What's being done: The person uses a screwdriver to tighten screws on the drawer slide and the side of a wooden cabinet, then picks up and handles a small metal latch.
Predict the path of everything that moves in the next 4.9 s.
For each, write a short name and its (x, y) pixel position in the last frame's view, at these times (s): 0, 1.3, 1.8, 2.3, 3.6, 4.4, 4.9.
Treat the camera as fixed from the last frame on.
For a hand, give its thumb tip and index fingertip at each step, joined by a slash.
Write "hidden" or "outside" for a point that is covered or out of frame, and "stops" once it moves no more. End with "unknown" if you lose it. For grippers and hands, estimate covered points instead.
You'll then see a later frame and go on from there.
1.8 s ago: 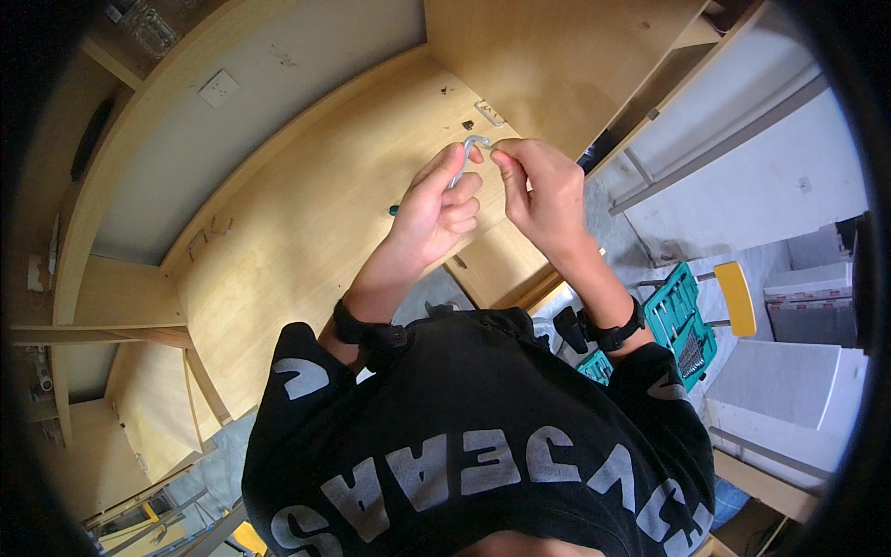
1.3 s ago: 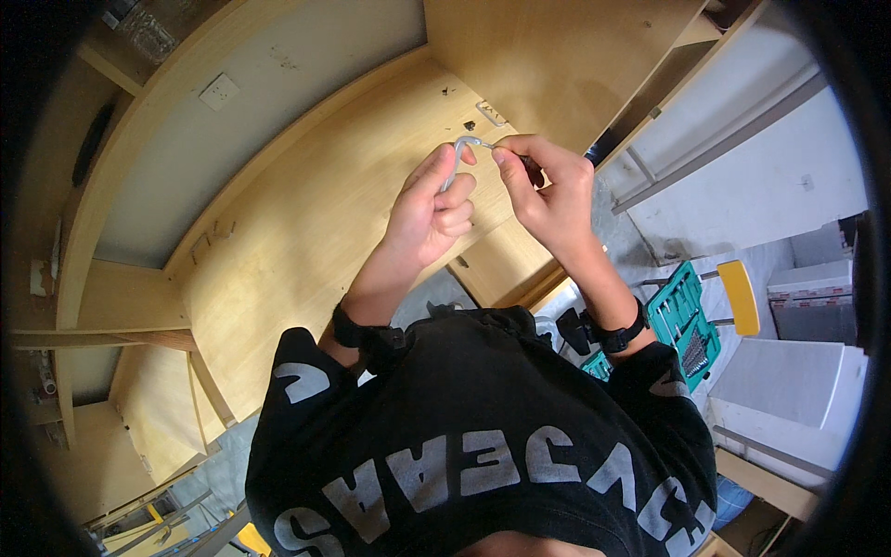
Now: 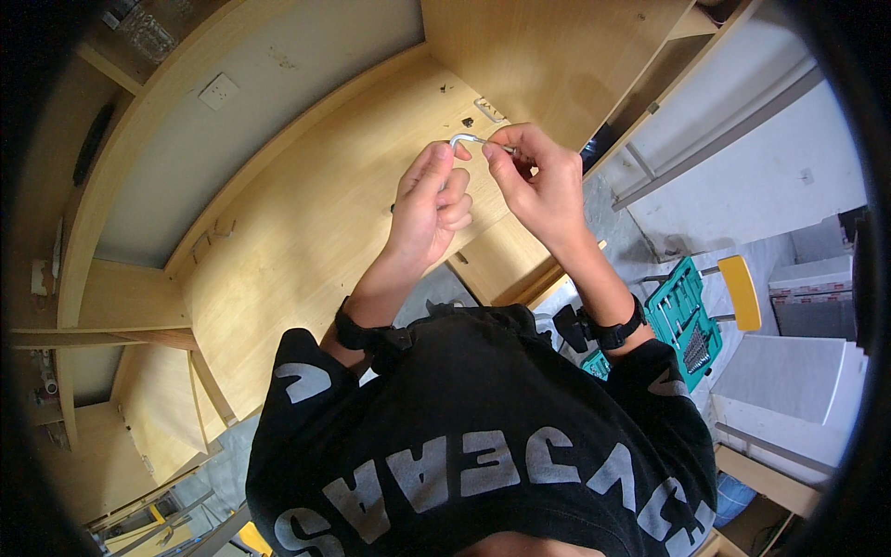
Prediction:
silver metal U-shaped handle: (452, 145) (437, 165) (433, 162) (420, 172) (379, 165) (383, 173) (389, 168)
long metal screw: (493, 142) (476, 146) (475, 144) (410, 124) (395, 93) (404, 99) (416, 98)
left hand: (438, 146)/(463, 158) (456, 165)/(470, 176) (453, 163)/(465, 175) (428, 147)/(446, 147) (357, 120)/(381, 164) (364, 123)/(389, 168) (373, 119)/(395, 165)
right hand: (491, 145)/(500, 144) (484, 142)/(498, 162) (484, 144)/(496, 155) (465, 190)/(467, 179) (455, 193)/(461, 185) (455, 198)/(469, 194) (467, 184)/(494, 207)

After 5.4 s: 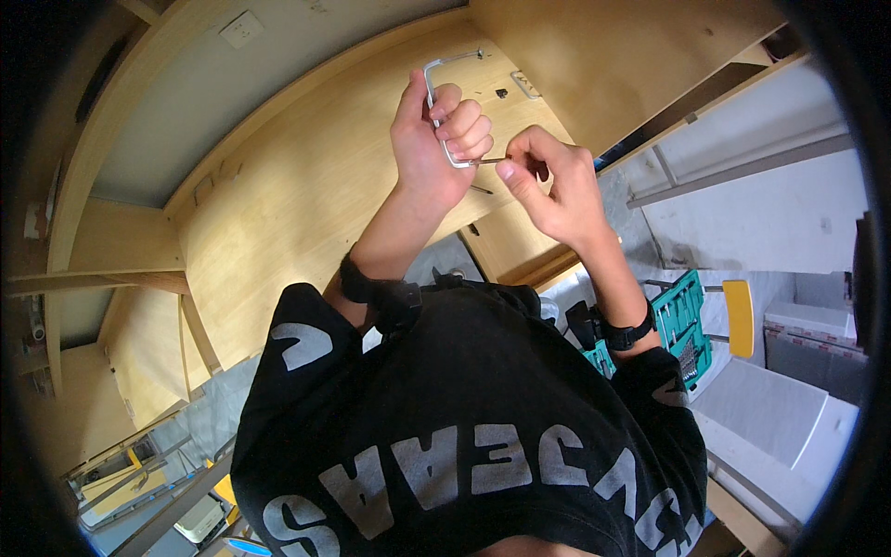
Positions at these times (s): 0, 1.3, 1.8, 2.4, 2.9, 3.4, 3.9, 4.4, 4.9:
silver metal U-shaped handle: (434, 117) (418, 137) (320, 191) (267, 182) (267, 182) (267, 182) (267, 182) (267, 182) hidden
green-handled screwdriver: (419, 172) (419, 172) (419, 172) (443, 173) (570, 204) (643, 268) (646, 242) (628, 245) (624, 249)
long metal screw: (466, 56) (449, 76) hidden hidden hidden hidden hidden hidden hidden
long metal screw: (491, 162) (469, 174) hidden hidden hidden hidden hidden hidden hidden
left hand: (417, 70)/(432, 120) (406, 91)/(424, 136) (332, 199)/(319, 195) (375, 255)/(354, 229) (457, 253)/(458, 238) (558, 266)/(560, 244) (566, 284)/(567, 271) (578, 298)/(579, 286) (602, 246)/(600, 248)
right hand: (505, 161)/(518, 166) (490, 157)/(509, 196) (516, 203)/(531, 220) (440, 185)/(440, 169) (550, 202)/(550, 204) (626, 261)/(620, 260) (633, 245)/(630, 243) (617, 246)/(614, 246) (621, 250)/(616, 246)

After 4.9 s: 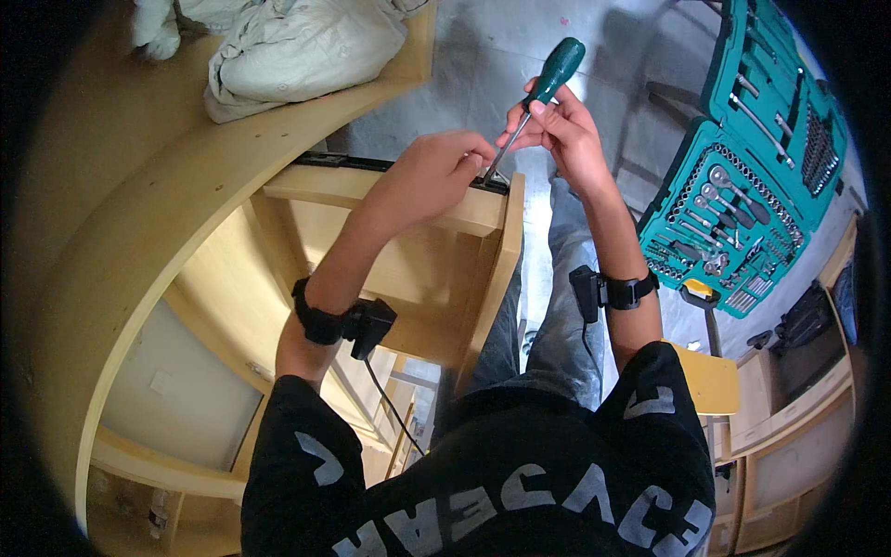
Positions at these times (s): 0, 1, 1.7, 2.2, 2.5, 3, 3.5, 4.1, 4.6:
green-handled screwdriver: (540, 95) (472, 77) (467, 80) (470, 78) (455, 78) (466, 73) (462, 80) (476, 75) (470, 75)
left hand: (480, 158)/(486, 154) (469, 26)/(491, 15) (473, 32)/(480, 22) (467, 34)/(491, 19) (465, 41)/(454, 25) (464, 33)/(480, 16) (477, 31)/(449, 20) (498, 50)/(471, 24) (482, 43)/(481, 27)
right hand: (538, 99)/(526, 89) (466, 99)/(467, 103) (479, 80)/(451, 84) (482, 86)/(456, 84) (441, 96)/(461, 84) (456, 84)/(475, 80) (439, 101)/(460, 94) (468, 86)/(479, 91) (466, 80)/(449, 80)

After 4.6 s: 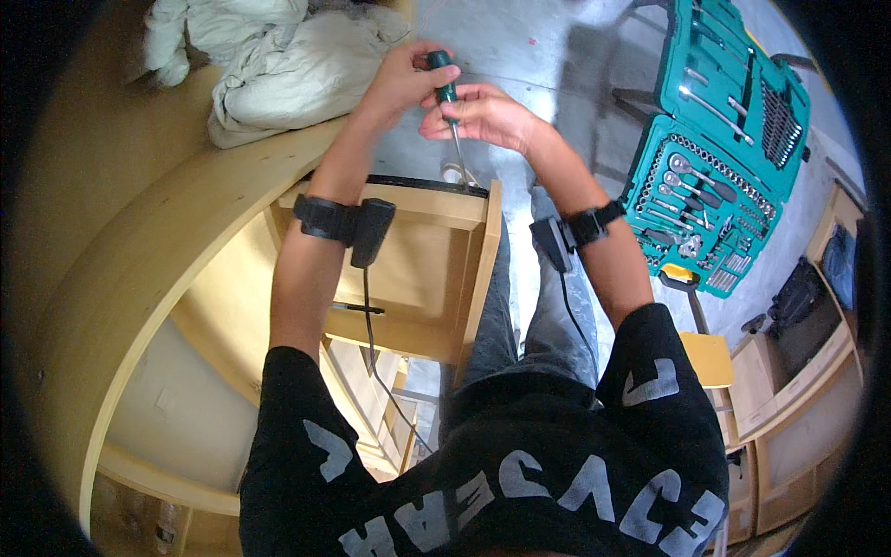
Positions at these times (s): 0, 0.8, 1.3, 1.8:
left hand: (456, 71)/(455, 58) (454, 60)/(472, 47) (477, 63)/(453, 57) (420, 242)/(411, 217)
right hand: (445, 103)/(431, 104) (460, 100)/(439, 100) (440, 105)/(445, 83) (455, 91)/(473, 59)

